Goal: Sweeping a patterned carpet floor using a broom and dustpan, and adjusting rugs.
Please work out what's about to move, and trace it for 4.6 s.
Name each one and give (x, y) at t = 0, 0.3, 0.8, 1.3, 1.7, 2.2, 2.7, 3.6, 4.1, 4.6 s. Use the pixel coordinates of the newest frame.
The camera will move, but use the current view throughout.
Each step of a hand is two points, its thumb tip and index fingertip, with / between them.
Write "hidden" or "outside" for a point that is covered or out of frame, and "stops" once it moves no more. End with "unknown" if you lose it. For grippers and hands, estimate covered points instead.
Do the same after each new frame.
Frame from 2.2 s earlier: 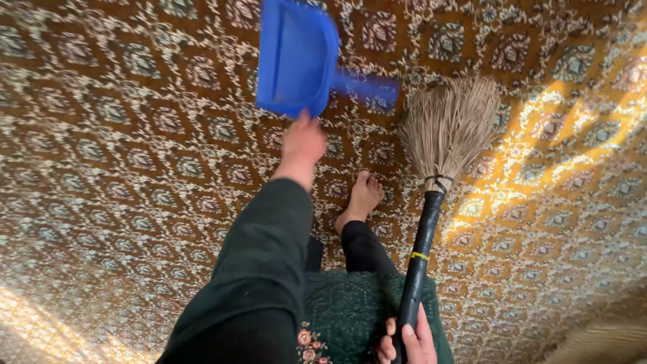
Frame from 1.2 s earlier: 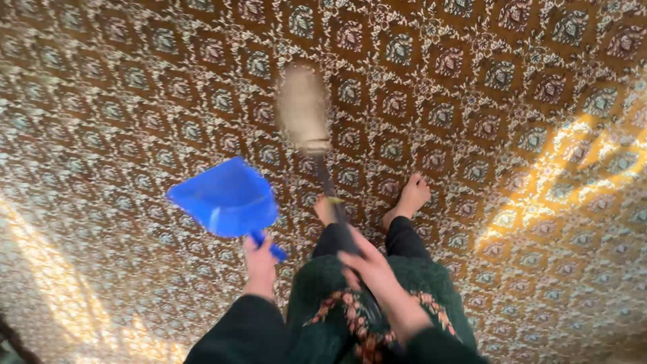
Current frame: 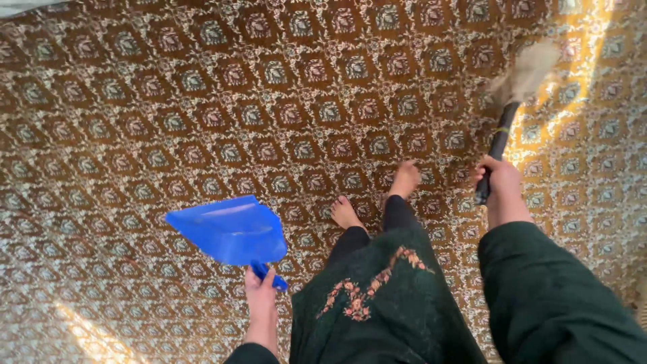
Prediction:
straw hand broom with black handle: (508, 114) (290, 166) (453, 29) (359, 35) (257, 58) outside (428, 54) outside (594, 12) outside
blue plastic dustpan: (235, 235) (241, 201) (237, 153) (196, 102) (188, 72) (219, 56) (280, 24) outside outside outside
left hand: (272, 270)/(262, 261) (277, 244)/(267, 237) (263, 213)/(252, 203) (215, 179)/(203, 168) (184, 156)/(175, 142) (193, 138)/(187, 124) (230, 108)/(224, 90) (269, 68)/(265, 62) (252, 48)/(246, 64) (338, 38)/(332, 39)
right hand: (482, 164)/(481, 165) (322, 210)/(321, 208) (439, 100)/(429, 110) (369, 89)/(366, 94) (273, 130)/(273, 122) (427, 18)/(427, 17) (442, 108)/(438, 103) outside (567, 65)/(558, 65) outside

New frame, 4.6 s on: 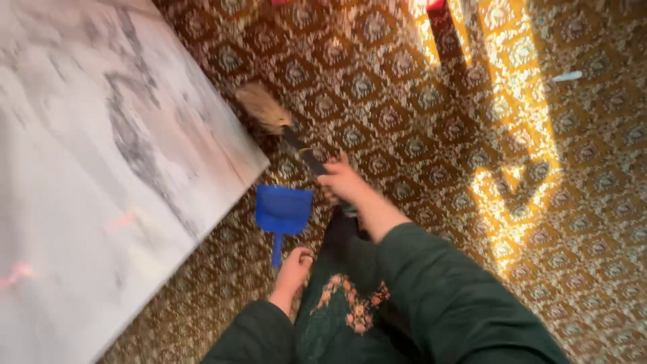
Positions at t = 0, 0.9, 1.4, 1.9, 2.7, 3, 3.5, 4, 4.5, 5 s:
straw hand broom with black handle: (293, 138) (362, 119) (321, 131) (280, 133) (254, 141) (260, 130) (267, 135) (265, 118) (226, 45) outside
red plastic chair: (435, 4) (435, 4) (435, 4) outside (578, 50) (555, 137) (525, 250) (546, 132) stops
white plastic bag: hidden hidden outside outside outside (603, 114) (561, 302) hidden hidden hidden
left hand: (308, 256)/(306, 250) (298, 221)/(297, 216) (363, 175)/(346, 159) (309, 189)/(290, 175) (269, 199)/(256, 179) (269, 186)/(261, 174) (273, 181)/(271, 191) (314, 130)/(320, 140) (278, 95)/(274, 106) outside/(286, 2)
right hand: (320, 181)/(318, 175) (381, 170)/(377, 172) (358, 204)/(363, 193) outside outside unknown

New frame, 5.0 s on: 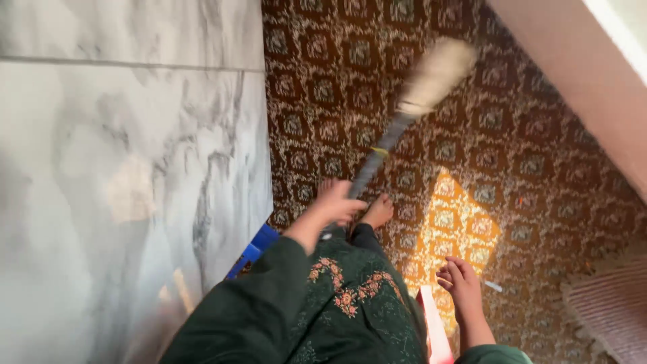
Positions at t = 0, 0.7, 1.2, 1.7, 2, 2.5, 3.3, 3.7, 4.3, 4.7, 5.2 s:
straw hand broom with black handle: (396, 127) outside outside (428, 13) (405, 42) (483, 188) (531, 244) (450, 82) (546, 205) outside (622, 57)
left hand: (364, 205)/(358, 197) (291, 80)/(282, 74) (287, 54)/(284, 42) (403, 90)/(396, 86) (351, 119)/(345, 88) (441, 224)/(437, 219) (461, 266)/(468, 253) (430, 130)/(427, 131) (392, 170)/(386, 174) (331, 140)/(334, 138) (321, 143)/(323, 140)
right hand: (451, 264)/(447, 259) (413, 172)/(409, 170) (405, 167)/(402, 165) (400, 183)/(396, 181) (416, 206)/(413, 203) (406, 251)/(401, 245) (407, 293)/(402, 286) (407, 288)/(402, 280) (471, 233)/(495, 224) (557, 97)/(571, 81) (524, 123)/(533, 112)

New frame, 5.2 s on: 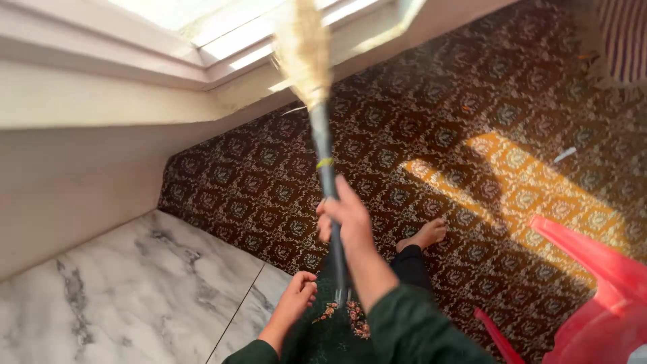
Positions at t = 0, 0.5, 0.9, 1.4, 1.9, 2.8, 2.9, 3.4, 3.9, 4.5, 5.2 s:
straw hand broom with black handle: (319, 126) (407, 215) (577, 175) (490, 204) (461, 160) (603, 44) (602, 52) (537, 130) (507, 151) (537, 189) outside
red plastic chair: (607, 308) (607, 308) (607, 308) (607, 308) (607, 308) (607, 308) (607, 308) (607, 308) (607, 308) outside outside
left hand: (315, 284)/(316, 279) (371, 289)/(371, 285) (392, 284)/(391, 281) (438, 266)/(436, 263) (435, 197)/(432, 194) (393, 154)/(391, 154) (395, 153)/(394, 153) (438, 176)/(431, 178) (470, 194)/(461, 187) (489, 252)/(481, 242) (562, 312)/(562, 282)
right hand: (329, 202)/(338, 173) (418, 279)/(413, 260) (556, 226)/(560, 218) (512, 242)/(511, 253) (479, 211)/(480, 205) (561, 84)/(564, 80) (553, 99)/(536, 107) (480, 172)/(488, 176) outside outside (560, 320)/(561, 310)

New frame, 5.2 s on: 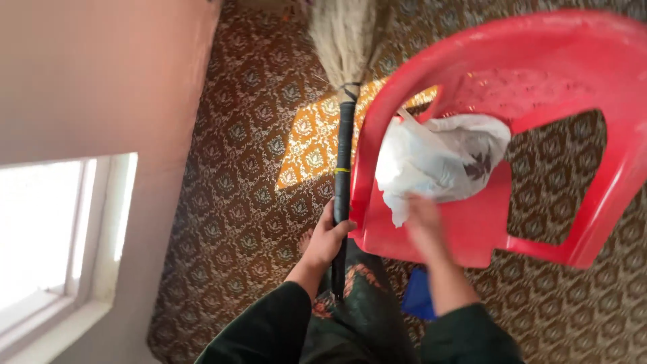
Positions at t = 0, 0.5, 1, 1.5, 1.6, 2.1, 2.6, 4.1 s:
straw hand broom with black handle: (346, 121) (322, 127) outside outside outside (335, 185) (341, 107) (447, 154)
red plastic chair: (475, 152) (480, 137) (274, 189) (200, 272) (189, 275) (182, 274) stops
white plastic bag: (440, 160) (438, 153) (258, 244) (198, 313) (189, 311) (179, 305) (179, 305) hidden
left hand: (354, 224)/(347, 198) (364, 214)/(350, 198) outside outside outside (348, 279)/(333, 266) (321, 137)/(321, 124) (373, 185)/(376, 180)
right hand: (411, 203)/(409, 194) (624, 188)/(612, 186) (358, 164)/(353, 149) (210, 227)/(217, 211) (216, 231)/(219, 214) (377, 254)/(371, 254) (470, 223)/(458, 227) (420, 167)/(422, 175)

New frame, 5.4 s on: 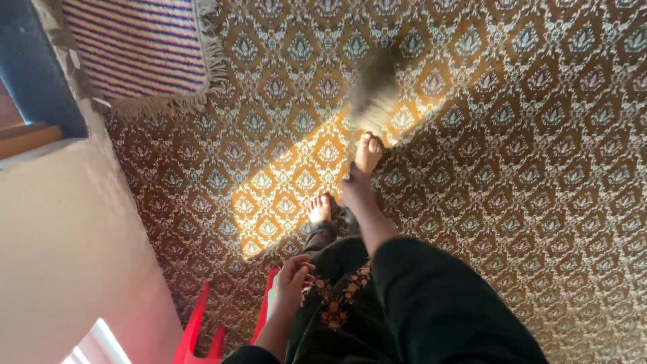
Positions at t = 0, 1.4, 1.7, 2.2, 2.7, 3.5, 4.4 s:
straw hand broom with black handle: (362, 136) (443, 6) outside outside outside outside outside
left hand: (304, 269)/(307, 259) (339, 106)/(341, 97) (322, 76)/(322, 68) (368, 21)/(368, 17) outside outside outside
right hand: (339, 182)/(342, 164) (417, 63)/(420, 60) (430, 61)/(431, 55) outside outside outside outside

